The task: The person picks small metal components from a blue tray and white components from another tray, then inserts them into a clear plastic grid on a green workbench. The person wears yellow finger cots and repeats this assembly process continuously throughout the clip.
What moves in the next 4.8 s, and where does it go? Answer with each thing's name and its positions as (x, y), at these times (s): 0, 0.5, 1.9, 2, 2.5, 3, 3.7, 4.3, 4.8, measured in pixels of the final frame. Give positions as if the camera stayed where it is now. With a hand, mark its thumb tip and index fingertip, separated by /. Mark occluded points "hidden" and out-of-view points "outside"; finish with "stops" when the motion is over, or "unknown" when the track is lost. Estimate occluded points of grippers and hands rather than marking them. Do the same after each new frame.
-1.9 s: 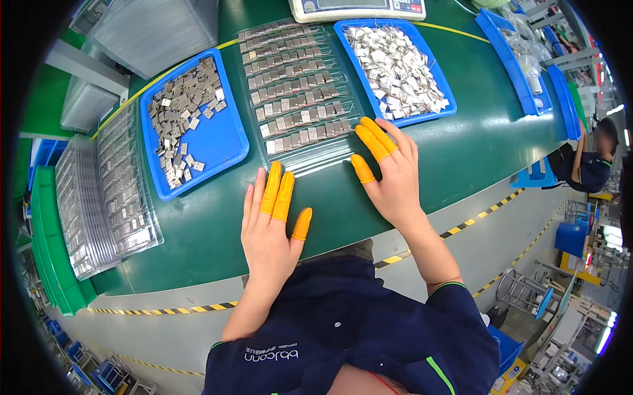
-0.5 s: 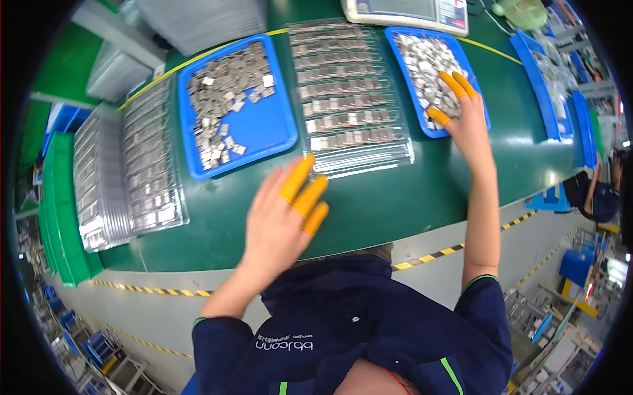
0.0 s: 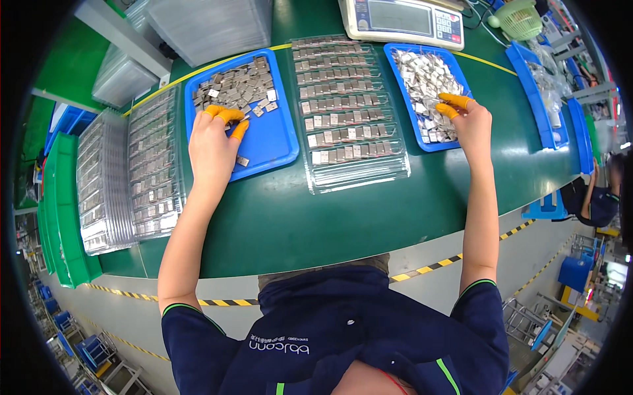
small metal shell: hidden (262, 185) (334, 216) (333, 218) (327, 196) (321, 174) stops
small metal shell: hidden hidden hidden hidden hidden hidden (239, 156) (234, 161) (290, 165)
white wired insert: hidden (453, 100) (346, 218) (344, 220) hidden hidden hidden hidden hidden
white wired insert: hidden hidden hidden hidden hidden hidden hidden (428, 108) (448, 93)
left hand: (243, 125)/(234, 115) (255, 191)/(251, 173) (325, 220)/(324, 207) (326, 223)/(324, 209) (302, 197)/(295, 176) (229, 170)/(229, 150) (233, 162)/(236, 147) (231, 177)/(227, 154) (277, 181)/(274, 157)
right hand: (443, 106)/(450, 102) (455, 108)/(460, 103) (351, 214)/(344, 200) (346, 219)/(339, 204) (340, 190)/(337, 181) (372, 166)/(372, 155) (405, 150)/(410, 139) (439, 112)/(441, 106) (452, 101)/(455, 89)

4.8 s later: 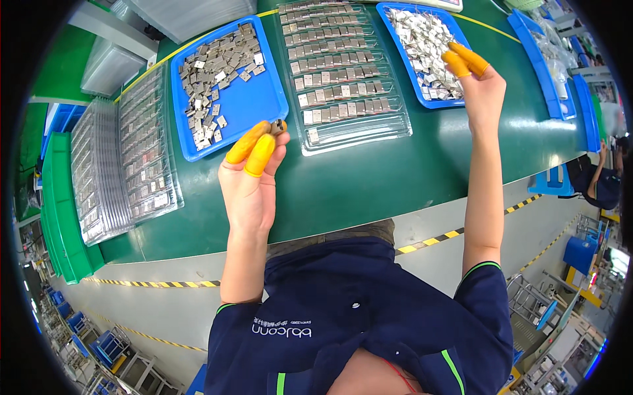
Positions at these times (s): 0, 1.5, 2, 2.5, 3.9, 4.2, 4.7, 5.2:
small metal shell: (277, 127) (331, 171) (323, 142) hidden (323, 134) stops
small metal shell: hidden hidden hidden hidden (231, 117) (315, 142) (317, 145) (340, 165)
white wired insert: (446, 49) (343, 174) hidden hidden hidden hidden hidden hidden
white wired insert: hidden hidden hidden hidden (436, 58) (324, 127) (324, 144) hidden
left hand: (263, 145)/(260, 121) (322, 180)/(318, 159) (310, 168)/(306, 149) (306, 173)/(312, 155) (217, 121)/(218, 111) (304, 149)/(296, 124) (309, 158)/(302, 138) (328, 175)/(328, 157)
right hand: (451, 58)/(454, 46) (345, 179)/(337, 163) (340, 148)/(337, 135) (340, 145)/(334, 134) (450, 68)/(448, 56) (335, 138)/(336, 111) (336, 154)/(332, 131) (343, 173)/(339, 160)

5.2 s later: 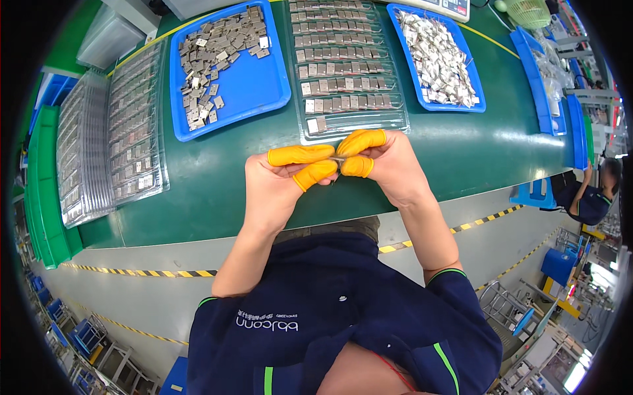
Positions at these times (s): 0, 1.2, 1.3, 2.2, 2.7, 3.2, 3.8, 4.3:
small metal shell: (336, 158) (331, 124) stops
small metal shell: hidden hidden hidden (242, 73) (249, 91) (299, 120) (314, 122) (333, 137)
white wired insert: hidden hidden hidden (457, 55) (455, 60) (454, 61) (449, 69) (349, 131)
left hand: (326, 167)/(327, 148) (260, 62)/(255, 43) (261, 61)/(257, 43) (231, 68)/(238, 61) (244, 92)/(242, 78) (294, 130)/(293, 108) (309, 136)/(307, 113) (328, 146)/(325, 128)
right hand: (341, 165)/(337, 152) (438, 87)/(447, 79) (438, 86)/(446, 80) (455, 59)/(460, 55) (455, 63)/(457, 58) (455, 68)/(458, 61) (452, 76)/(459, 70) (364, 130)/(360, 115)

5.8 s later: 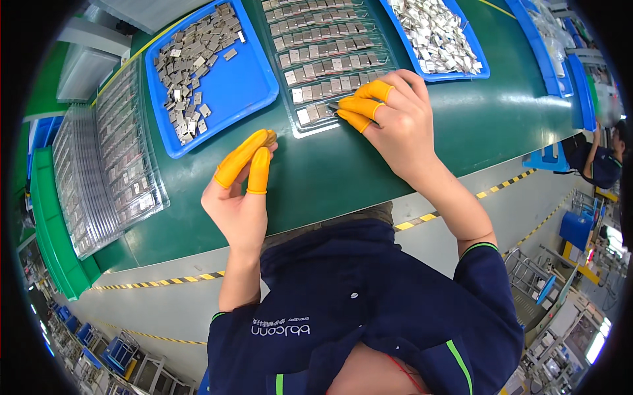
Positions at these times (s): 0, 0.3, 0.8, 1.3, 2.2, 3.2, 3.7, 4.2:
small metal shell: hidden hidden hidden hidden (299, 131) (331, 152) (342, 153) (339, 107)
white wired insert: hidden hidden hidden (448, 32) (319, 123) (346, 156) hidden hidden
left hand: (265, 156)/(259, 135) (276, 160)/(276, 141) (231, 59)/(223, 44) (230, 64)/(227, 46) (292, 146)/(283, 124) (323, 162)/(317, 140) (334, 161)/(331, 138) (306, 147)/(310, 128)
right hand: (355, 113)/(356, 105) (358, 104)/(358, 91) (437, 53)/(445, 43) (441, 35)/(450, 30) (337, 128)/(335, 110) (355, 159)/(346, 137) (357, 153)/(354, 135) (358, 114)/(354, 104)

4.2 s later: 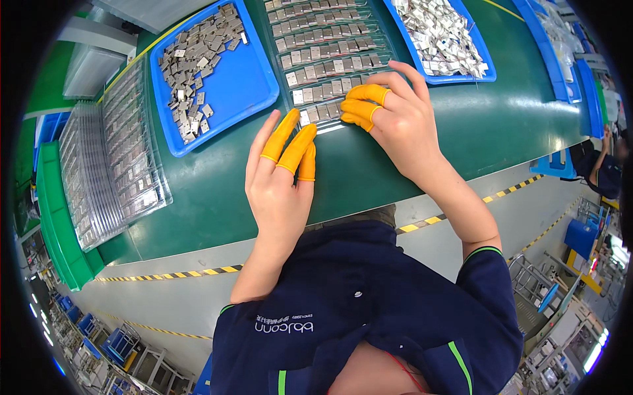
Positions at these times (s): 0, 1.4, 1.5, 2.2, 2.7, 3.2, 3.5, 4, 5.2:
small metal shell: hidden (297, 81) (309, 118) (303, 129) (328, 150) (339, 158) (354, 180) (361, 124) (319, 163)
white wired insert: hidden (368, 91) (328, 114) (346, 138) (342, 140) (351, 156) (359, 179) hidden hidden
left hand: (306, 148)/(311, 129) (285, 96)/(288, 78) (298, 130)/(301, 107) (300, 145)/(294, 120) (319, 161)/(316, 141) (327, 170)/(327, 154) (337, 186)/(338, 168) (323, 145)/(328, 141) (310, 161)/(315, 164)
right hand: (360, 115)/(356, 105) (384, 96)/(379, 69) (348, 128)/(338, 103) (363, 153)/(362, 128) (356, 145)/(353, 129) (365, 169)/(364, 149) (363, 189)/(358, 165) (363, 140)/(370, 124) (345, 164)/(342, 144)

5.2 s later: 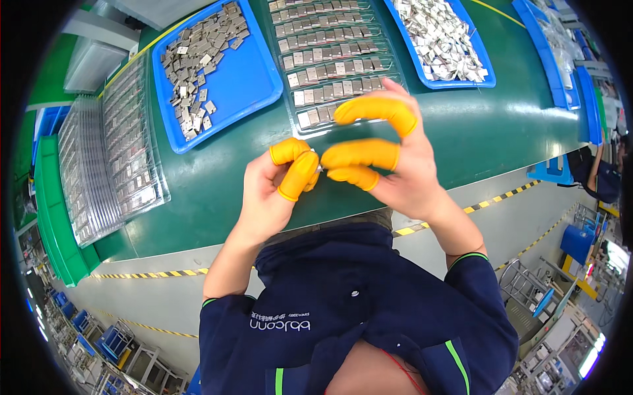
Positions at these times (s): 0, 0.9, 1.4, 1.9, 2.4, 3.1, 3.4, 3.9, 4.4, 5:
small metal shell: (318, 164) (353, 105) stops
small metal shell: hidden hidden hidden hidden hidden (243, 67) (310, 128) (327, 143) (349, 141) (373, 192)
white wired insert: hidden hidden hidden hidden hidden (447, 42) (336, 117) (340, 129) (360, 137) (382, 194)
left hand: (310, 162)/(314, 165) (347, 172)/(343, 122) (349, 165)/(347, 117) (351, 169)/(346, 118) (235, 65)/(233, 41) (234, 68)/(243, 65) (297, 132)/(299, 112) (319, 156)/(315, 130) (334, 151)/(333, 127) (358, 195)/(364, 176)
right hand: (344, 166)/(342, 145) (372, 119)/(371, 108) (394, 106)/(394, 94) (434, 60)/(436, 45) (431, 58)/(441, 54) (446, 53)/(445, 38) (359, 117)/(351, 95) (359, 135)/(351, 116) (375, 141)/(370, 120) (381, 194)/(371, 171)

